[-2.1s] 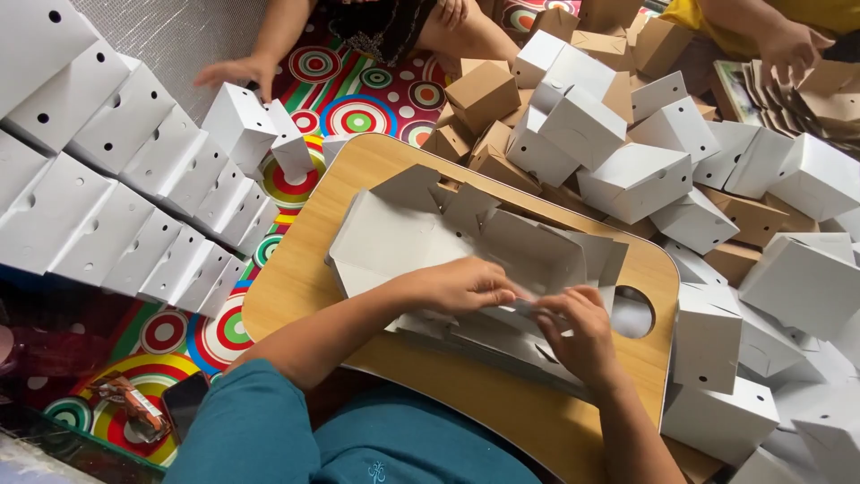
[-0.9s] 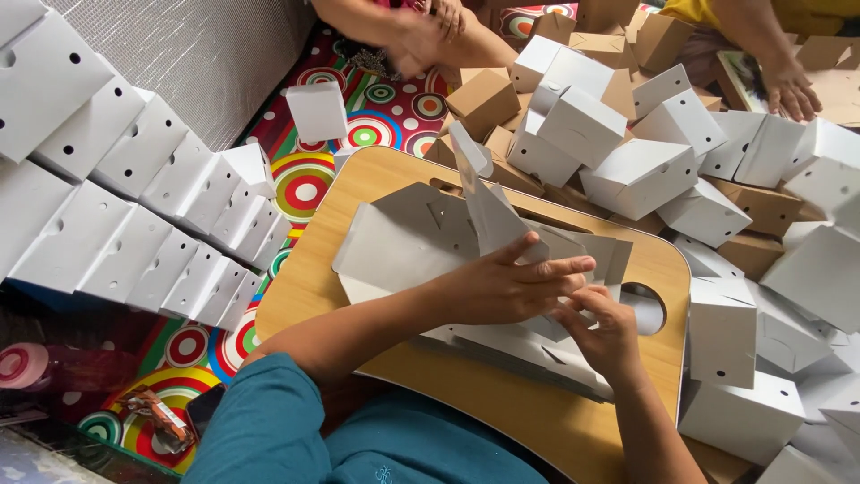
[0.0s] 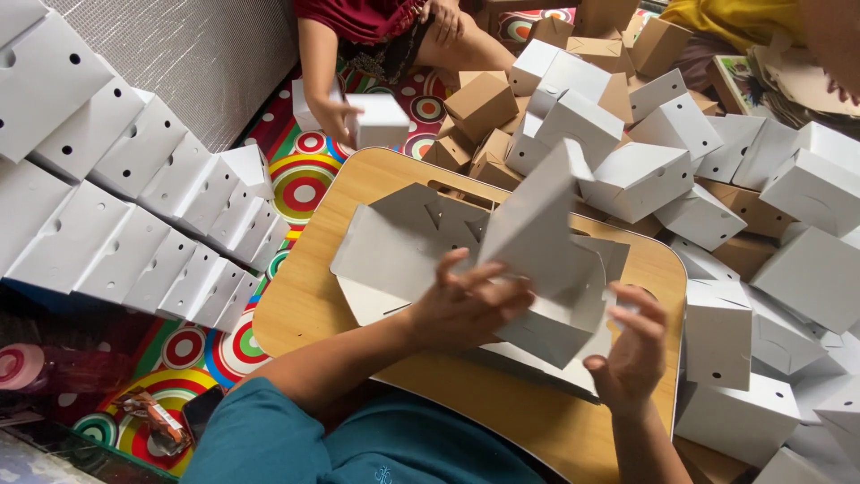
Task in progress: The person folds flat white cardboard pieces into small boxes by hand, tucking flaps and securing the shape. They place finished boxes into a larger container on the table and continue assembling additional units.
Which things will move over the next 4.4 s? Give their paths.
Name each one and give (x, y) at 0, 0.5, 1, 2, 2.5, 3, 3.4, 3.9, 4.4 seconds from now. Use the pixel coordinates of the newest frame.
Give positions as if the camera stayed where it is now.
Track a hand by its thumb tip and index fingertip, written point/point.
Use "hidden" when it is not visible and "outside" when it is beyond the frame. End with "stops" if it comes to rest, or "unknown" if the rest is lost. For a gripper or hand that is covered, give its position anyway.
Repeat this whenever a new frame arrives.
white cardboard box blank: (544, 262) (463, 254) (490, 269) (516, 302) (509, 294) (508, 299) (510, 300) (508, 296) (495, 273)
left hand: (507, 310)/(531, 296) (425, 290)/(423, 286) (471, 307)/(470, 229) (487, 328)/(507, 282) (469, 285)/(475, 247) (474, 288)/(475, 254) (479, 289)/(477, 252) (485, 286)/(462, 247) (494, 289)/(438, 227)
right hand: (591, 362)/(611, 314) (508, 358)/(568, 247) (510, 327)/(531, 252) (539, 293)/(530, 257) (557, 283)/(580, 268) (531, 300)/(557, 281) (524, 300)/(557, 284) (520, 296)/(550, 271) (514, 300)/(539, 274)

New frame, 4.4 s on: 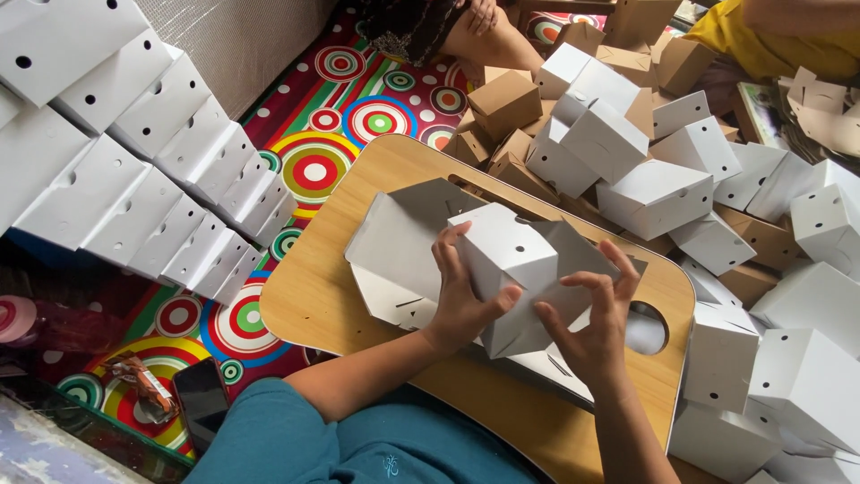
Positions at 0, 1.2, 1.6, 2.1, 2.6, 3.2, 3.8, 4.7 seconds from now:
white cardboard box blank: (521, 276) (515, 280) (527, 270) (534, 288) (537, 290) (535, 292) (528, 279) (587, 354)
left hand: (522, 292)/(466, 222) (514, 299)/(473, 219) (526, 333)/(508, 260) (530, 349)/(523, 280) (525, 348)/(526, 280) (521, 346)/(536, 285) (524, 342)/(526, 266) (538, 368)/(566, 275)
right hand: (536, 304)/(565, 281) (590, 319)/(537, 247) (577, 331)/(585, 271) (605, 294)/(568, 285) (602, 303)/(565, 292) (602, 297)/(562, 286) (588, 323)/(557, 305) (649, 352)/(643, 250)

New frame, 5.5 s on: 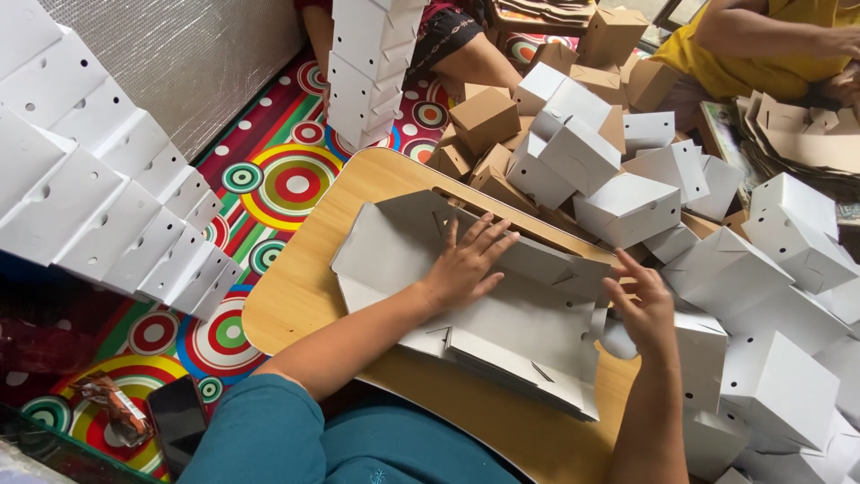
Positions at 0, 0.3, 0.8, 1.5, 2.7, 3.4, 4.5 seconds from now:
white cardboard box blank: (490, 298) (490, 302) (490, 312) (489, 314) (496, 301) (499, 313) (489, 317)
left hand: (500, 276)/(518, 233) (494, 275)/(505, 271) (496, 276)/(502, 280) (490, 274)/(504, 273) (476, 297)/(451, 308) (471, 278)/(480, 246) (363, 235)/(379, 212)
right hand: (608, 284)/(623, 252) (598, 288)/(605, 275) (562, 292)/(562, 291) (560, 281)/(546, 260) (555, 362)/(560, 365) (516, 343)/(538, 341) (510, 345)/(534, 343)

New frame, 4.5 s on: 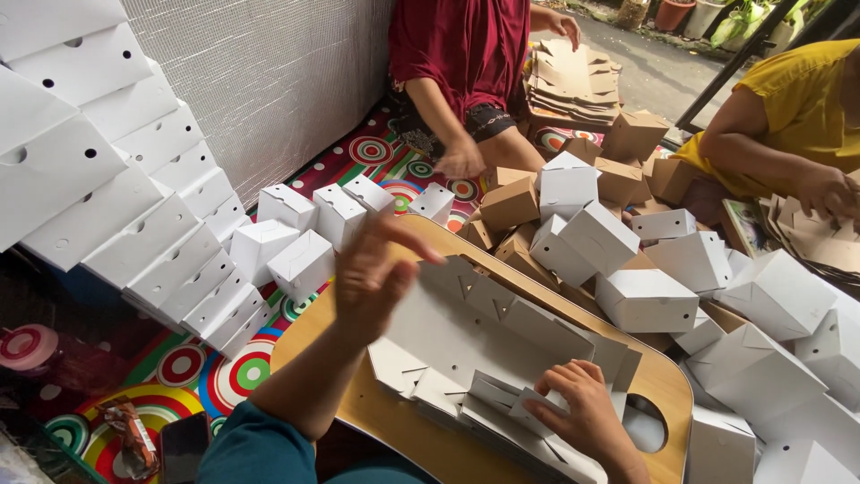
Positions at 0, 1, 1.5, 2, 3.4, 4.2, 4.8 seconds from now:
white cardboard box blank: (504, 370) (525, 370) (532, 365) (535, 366) (536, 328) (550, 320) (561, 326)
left hand: (410, 262)/(423, 248) (515, 370)/(536, 344) (518, 424)/(533, 382) (512, 376)/(517, 376) (573, 364)/(579, 361) (529, 355)/(564, 335) (529, 360)/(489, 261)
right hand: (523, 402)/(547, 402) (568, 374)/(585, 377) (589, 365)/(595, 373) (567, 372)/(575, 374) (588, 367)/(584, 384) (650, 409)/(659, 350) (545, 396)/(589, 326)

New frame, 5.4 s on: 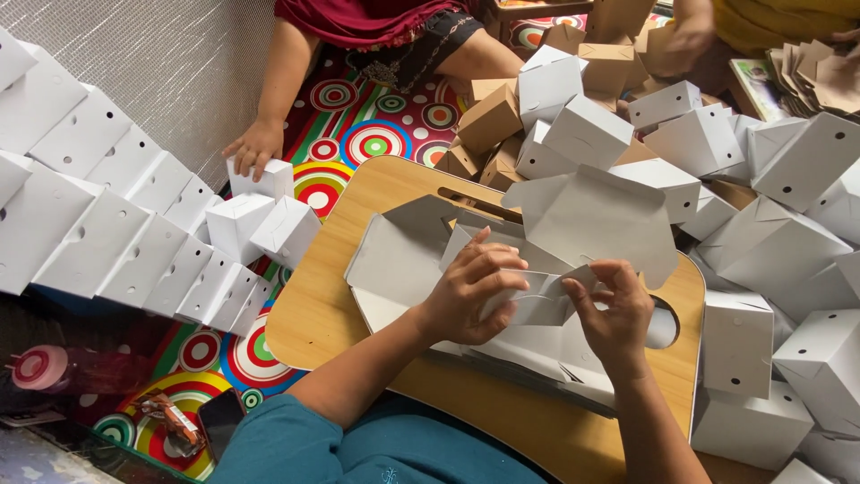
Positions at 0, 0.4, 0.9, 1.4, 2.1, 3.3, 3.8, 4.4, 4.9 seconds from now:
white cardboard box blank: (551, 258) (547, 262) (541, 266) (525, 265) (523, 277) (520, 342) (539, 316) (544, 326) (516, 345)
left hand: (513, 308)/(529, 289) (512, 303)/(529, 281) (546, 325)/(454, 230) (528, 291)/(445, 229) (535, 303)/(476, 215) (498, 295)/(554, 272) (528, 357)/(537, 249) (463, 332)/(475, 261) (503, 392)/(522, 275)
right hand: (571, 283)/(589, 269) (545, 309)/(552, 272) (535, 323)/(584, 260) (525, 322)/(557, 269) (557, 302)/(583, 283) (594, 342)/(604, 283) (555, 322)/(570, 269) (603, 378)/(611, 288) (622, 387)/(591, 284)

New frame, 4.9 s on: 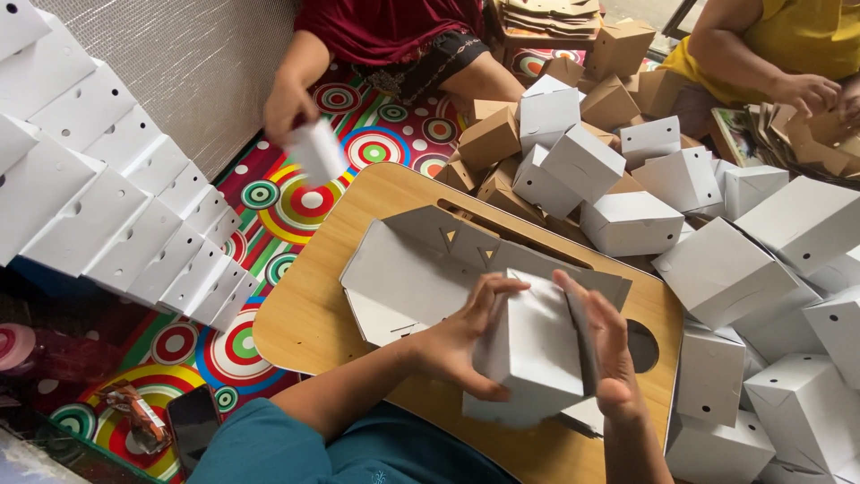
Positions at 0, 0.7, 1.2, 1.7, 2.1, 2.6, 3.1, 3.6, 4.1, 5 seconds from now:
white cardboard box blank: (531, 347) (520, 318) (518, 314) (507, 363) (734, 409) (750, 437) stops
white cardboard box blank: (430, 282) (430, 282) (430, 282) (430, 282) (430, 282) (489, 309) (481, 315) (475, 313) (473, 315) (489, 311)
left hand: (503, 397)/(526, 286) (506, 375)/(515, 280) (507, 333)/(498, 254) (501, 343)/(541, 281) (518, 296)/(525, 259) (510, 279)/(525, 244) (511, 282)/(512, 284) (505, 281)/(507, 286) (509, 286)/(511, 292) (493, 368)/(501, 351)
right hand: (621, 396)/(594, 299) (579, 324)/(553, 319) (570, 337)/(567, 290) (555, 387)/(565, 289) (799, 359)/(777, 332) (601, 285)/(615, 260) (600, 293)/(612, 265) (592, 296)/(593, 292) (541, 298)/(538, 296) (593, 393)/(558, 357)

